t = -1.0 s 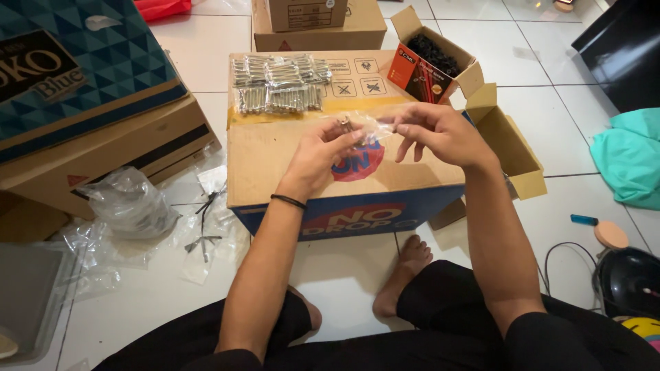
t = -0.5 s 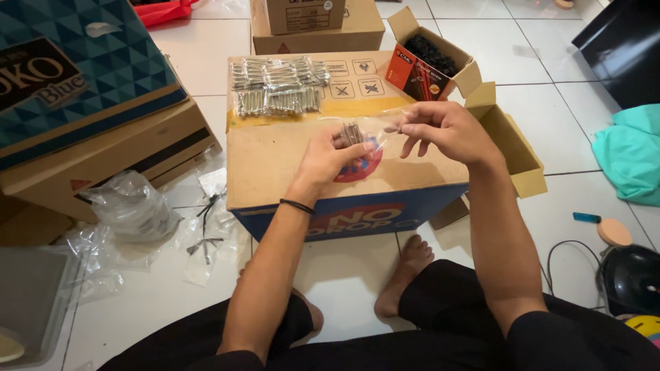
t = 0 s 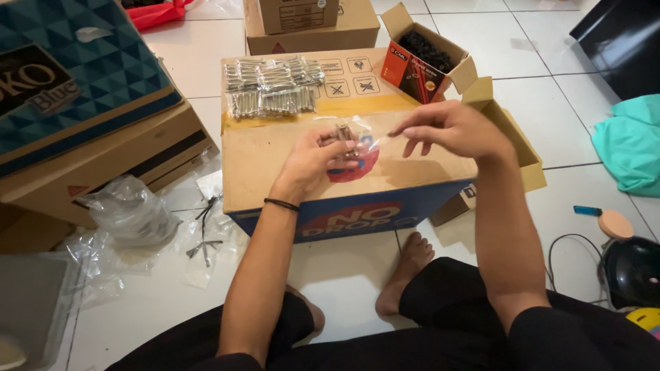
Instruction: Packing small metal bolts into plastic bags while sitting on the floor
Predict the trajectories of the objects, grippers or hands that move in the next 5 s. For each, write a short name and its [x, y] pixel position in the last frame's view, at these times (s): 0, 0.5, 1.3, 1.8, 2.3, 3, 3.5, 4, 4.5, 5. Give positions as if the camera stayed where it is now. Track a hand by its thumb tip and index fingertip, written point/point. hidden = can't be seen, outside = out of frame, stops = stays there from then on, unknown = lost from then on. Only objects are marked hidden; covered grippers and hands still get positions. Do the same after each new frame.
small metal bolt: hidden hidden [510, 111] [488, 70] [447, 83] [381, 129] [375, 126] [370, 127] [365, 125] hidden
left hand: [358, 145]/[358, 137] [340, 123]/[353, 130] [345, 127]/[358, 132] [347, 127]/[358, 132] [348, 128]/[359, 135] [349, 125]/[360, 131] [364, 140]/[365, 131] [365, 145]/[363, 134] [367, 143]/[364, 134] [363, 138]/[358, 126]
right hand: [404, 135]/[393, 133] [490, 159]/[496, 159] [507, 116]/[510, 120] [481, 82]/[488, 70] [444, 94]/[458, 73] [408, 97]/[388, 114] [388, 134]/[375, 117] [388, 135]/[375, 119] [383, 132]/[372, 115] [390, 127]/[381, 129]

